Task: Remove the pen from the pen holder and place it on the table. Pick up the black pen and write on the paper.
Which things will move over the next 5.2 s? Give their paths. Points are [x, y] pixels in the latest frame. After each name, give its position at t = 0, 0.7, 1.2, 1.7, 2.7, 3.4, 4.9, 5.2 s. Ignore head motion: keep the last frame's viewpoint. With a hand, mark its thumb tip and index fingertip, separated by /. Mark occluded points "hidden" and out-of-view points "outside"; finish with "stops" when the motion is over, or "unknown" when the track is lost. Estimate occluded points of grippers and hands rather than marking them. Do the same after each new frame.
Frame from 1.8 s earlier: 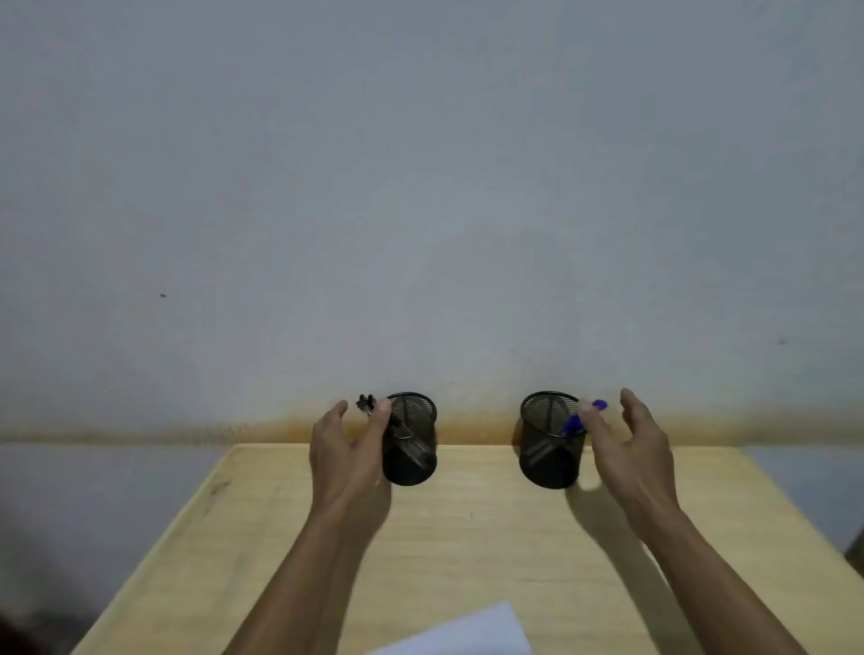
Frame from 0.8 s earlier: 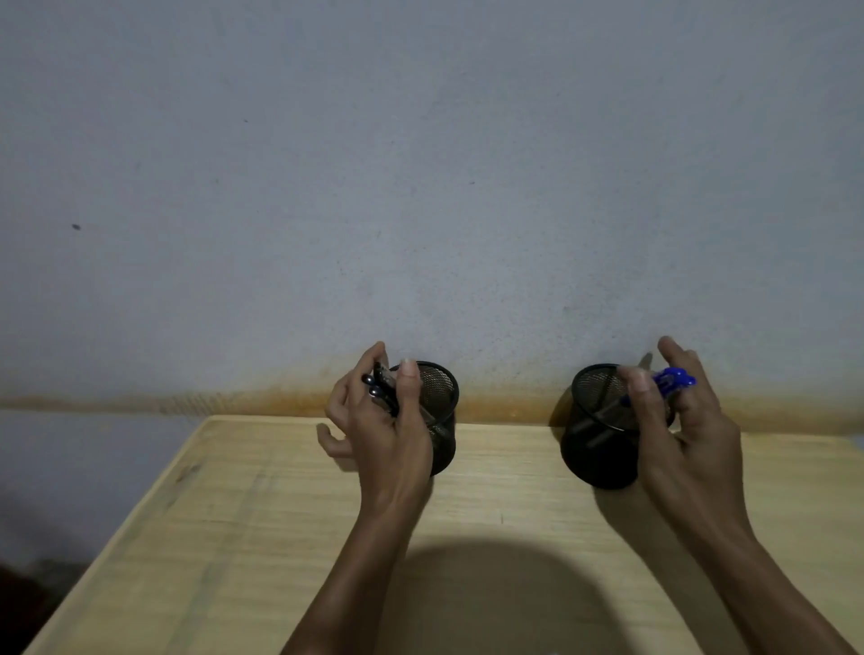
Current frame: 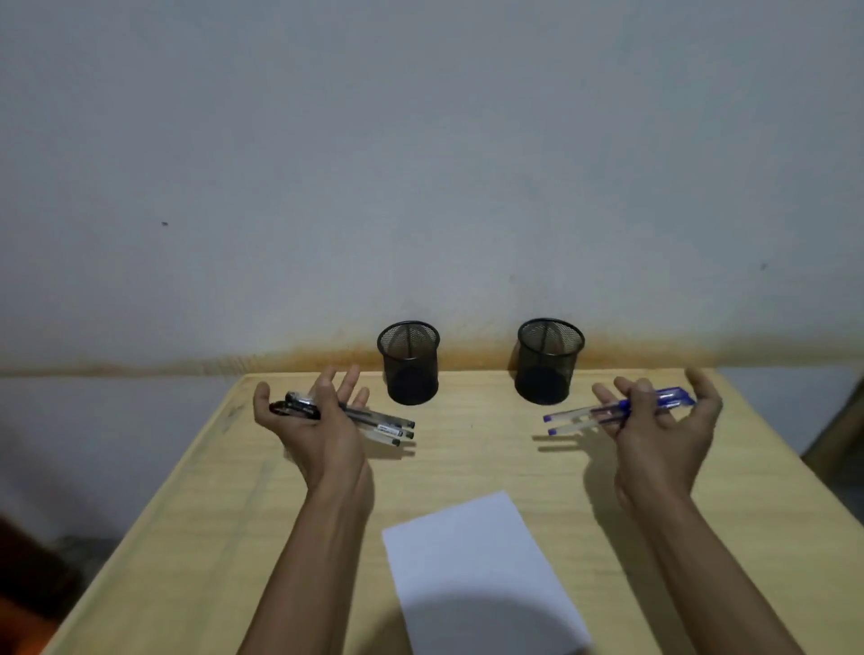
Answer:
bunch of black pens: [346, 417] [325, 464] [332, 468] [334, 445] stops
pair of blue pens: [618, 411] [630, 468] [610, 475] stops
black pen: hidden hidden hidden [342, 473] [342, 473] [344, 465] [658, 414] [552, 498]
clear pen cap with black clip: hidden hidden hidden hidden hidden hidden [284, 509] [301, 490]
left hand: [327, 381]/[275, 378] [306, 429]/[279, 433] [307, 429]/[250, 437] [313, 435]/[244, 451] [290, 501]/[228, 482] [286, 504]/[230, 480] [289, 521]/[284, 505] [313, 488]/[291, 494]
right hand: [643, 383]/[683, 365] [649, 440]/[674, 438] [634, 448]/[662, 440] [638, 446]/[667, 438] [377, 455]/[383, 436] [344, 468]/[349, 466] [628, 412]/[624, 420] [516, 496]/[509, 500]

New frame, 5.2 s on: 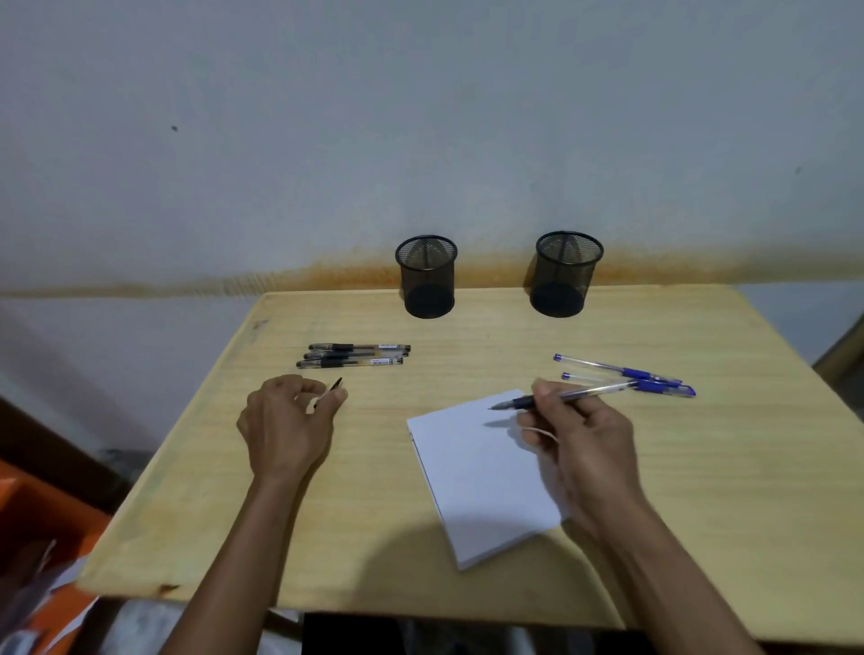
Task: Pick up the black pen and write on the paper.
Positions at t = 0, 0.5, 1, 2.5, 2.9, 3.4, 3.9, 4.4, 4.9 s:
black pen: [567, 394] [539, 426] [506, 437] [494, 456] [497, 457] [503, 456] [544, 437] [666, 481] [629, 471]
folded white paper: [493, 473] [510, 495] stops
clear pen cap with black clip: [331, 390] [337, 400] [337, 400] [337, 400] [337, 400] [337, 400] [337, 400] [337, 400] [369, 389]
left hand: [342, 388]/[321, 394] [450, 490]/[444, 421] [449, 498]/[459, 432] [443, 504]/[453, 440] [443, 505]/[453, 438] [443, 505]/[455, 435] [444, 509]/[454, 437] [348, 397]/[324, 385] [358, 396]/[361, 393]
right hand: [535, 387]/[528, 391] [511, 431]/[510, 437] [450, 469]/[455, 454] [438, 476]/[457, 477] [441, 476]/[459, 476] [449, 474]/[465, 475] [483, 449]/[494, 452] [565, 461]/[584, 472] [560, 465]/[565, 444]

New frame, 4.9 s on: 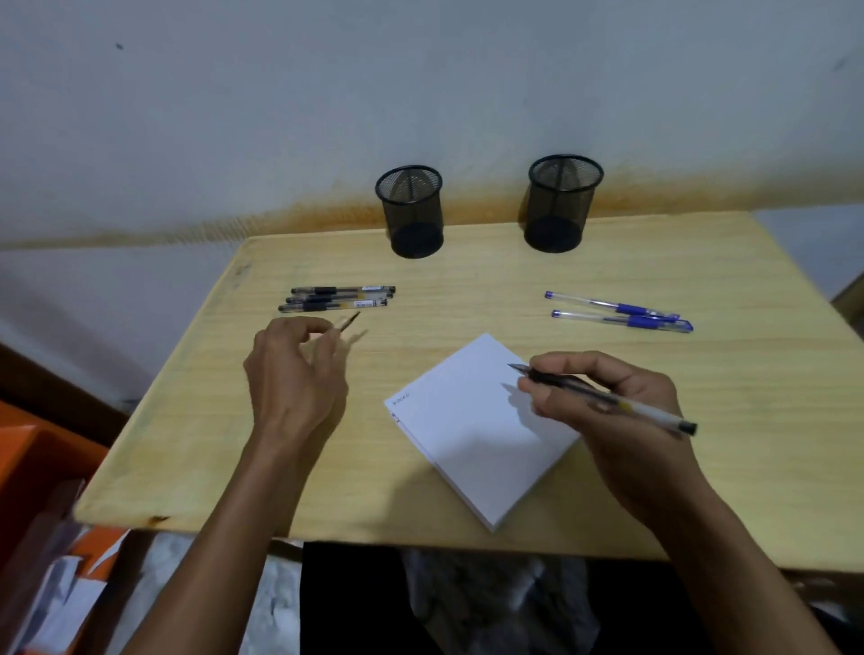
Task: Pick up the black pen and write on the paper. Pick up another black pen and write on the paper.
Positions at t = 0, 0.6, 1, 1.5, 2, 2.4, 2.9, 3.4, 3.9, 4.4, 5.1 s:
black pen: [603, 397] [585, 336] [566, 342] [494, 352] [460, 276] [451, 285] stops
black pen: [333, 305] [333, 305] [333, 305] [333, 305] [333, 305] [333, 305] [332, 305] [338, 289] [468, 318] [526, 311] [538, 335]
clear pen cap with black clip: [344, 325] [470, 347] [473, 352] [437, 332] hidden hidden hidden hidden hidden hidden hidden
clear pen cap with black clip: hidden hidden hidden hidden hidden hidden hidden hidden hidden [454, 325] [313, 341]
left hand: [331, 332]/[335, 330] [442, 346]/[450, 338] [452, 349]/[466, 346] [414, 319]/[417, 323] [355, 349]/[321, 339] [351, 345]/[314, 318] [350, 342]/[312, 317] [350, 342]/[309, 319] [408, 327]/[406, 313] [451, 326]/[450, 323] [315, 341]/[298, 347]
right hand: [533, 394]/[537, 372] [520, 333]/[521, 331] [496, 345]/[504, 339] [491, 361]/[493, 349] [465, 275]/[471, 285] [455, 286]/[465, 290] [347, 298]/[360, 285] [389, 284]/[392, 288] [515, 306]/[517, 294] [501, 306]/[494, 315] [509, 335]/[502, 341]

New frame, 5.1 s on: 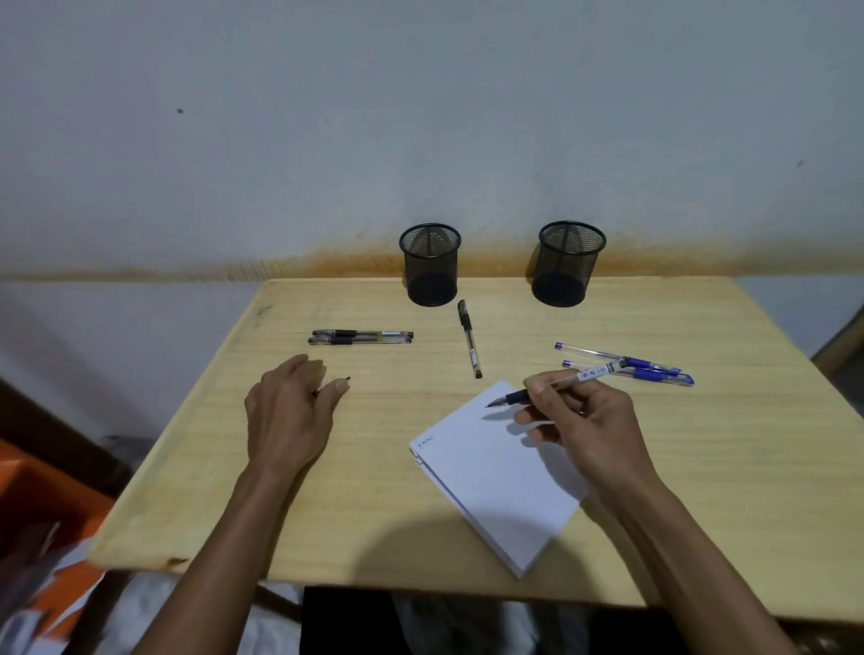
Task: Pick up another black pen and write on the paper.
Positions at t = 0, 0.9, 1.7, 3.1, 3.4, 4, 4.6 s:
black pen: [559, 384] [496, 412] [485, 408] [490, 408] [504, 398] [616, 429] [592, 397]
clear pen cap with black clip: [337, 382] [327, 387] [327, 387] [327, 387] [327, 387] [332, 387] [439, 393]
left hand: [340, 382]/[321, 387] [445, 474]/[447, 414] [444, 471]/[446, 412] [445, 472]/[445, 412] [444, 475]/[444, 415] [333, 396]/[324, 383] [432, 402]/[445, 386]
right hand: [534, 383]/[526, 389] [451, 439]/[459, 430] [447, 437]/[463, 434] [452, 435]/[469, 431] [459, 424]/[479, 421] [539, 433]/[557, 414] [527, 402]/[534, 393]

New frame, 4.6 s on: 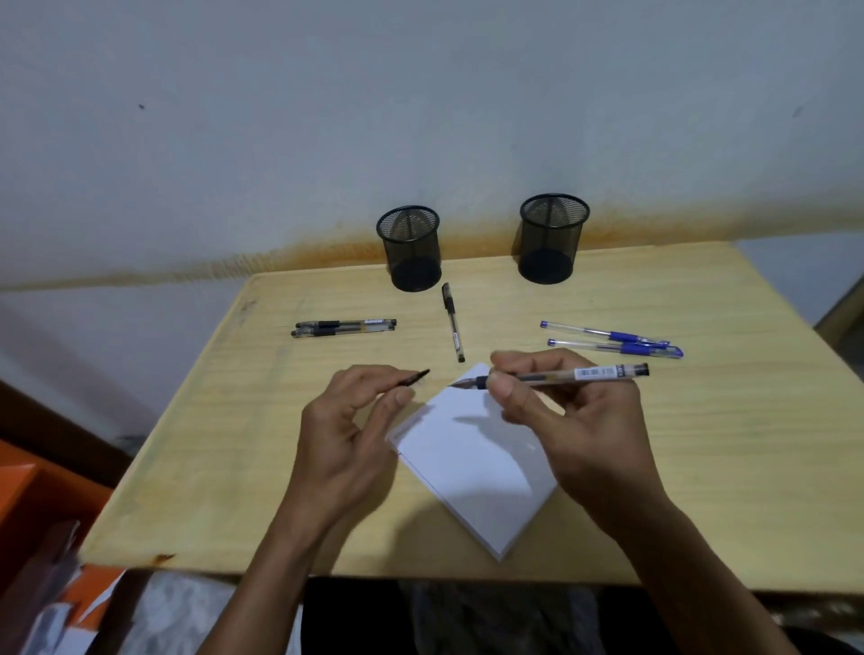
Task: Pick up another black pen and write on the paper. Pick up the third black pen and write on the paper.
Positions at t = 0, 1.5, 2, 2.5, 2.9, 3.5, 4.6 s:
black pen: [551, 377] [503, 400] [484, 308] [465, 311] stops
black pen: [343, 331] [343, 331] [343, 331] [343, 331] [343, 331] [347, 332] [495, 359]
clear pen cap with black clip: [409, 380] [442, 392] hidden hidden hidden hidden hidden
left hand: [402, 389]/[414, 373] [423, 387]/[434, 393] [363, 368]/[341, 347] [351, 376]/[326, 352] [351, 375]/[325, 350] [351, 372]/[324, 348] [428, 378]/[434, 370]
right hand: [492, 385]/[500, 375] [492, 401]/[495, 390] [478, 294]/[485, 311] [470, 304]/[481, 314] [433, 291]/[444, 299] [360, 327]/[378, 323] [462, 364]/[457, 367]

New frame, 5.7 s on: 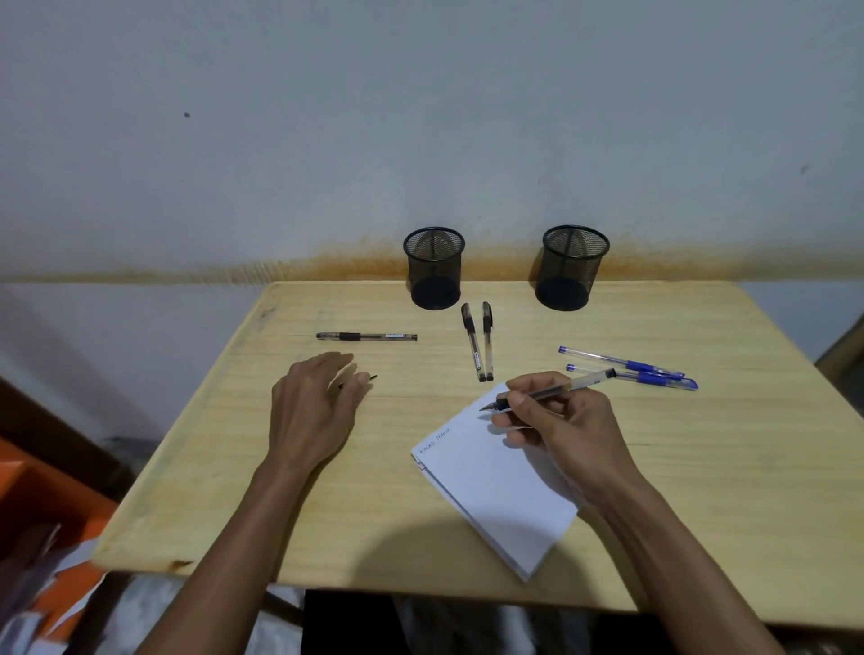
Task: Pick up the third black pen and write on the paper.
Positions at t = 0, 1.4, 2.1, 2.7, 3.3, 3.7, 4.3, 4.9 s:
black pen: [548, 392] [508, 416] [509, 414] [514, 413] [537, 391] [597, 409] [600, 413] [580, 417]
clear pen cap with black clip: [365, 380] [353, 380] [353, 380] [353, 380] [353, 380] [362, 381] [421, 390] [493, 422]
left hand: [362, 377]/[351, 367] [442, 459]/[438, 434] [442, 458]/[441, 433] [442, 458]/[439, 433] [443, 460]/[439, 436] [373, 386]/[366, 373] [414, 397]/[425, 394] [481, 421]/[495, 409]
right hand: [512, 400]/[509, 397] [461, 433]/[476, 433] [463, 426]/[477, 429] [468, 428]/[479, 428] [481, 408]/[495, 411] [523, 406]/[535, 398] [550, 413]/[550, 401] [536, 424]/[531, 415]

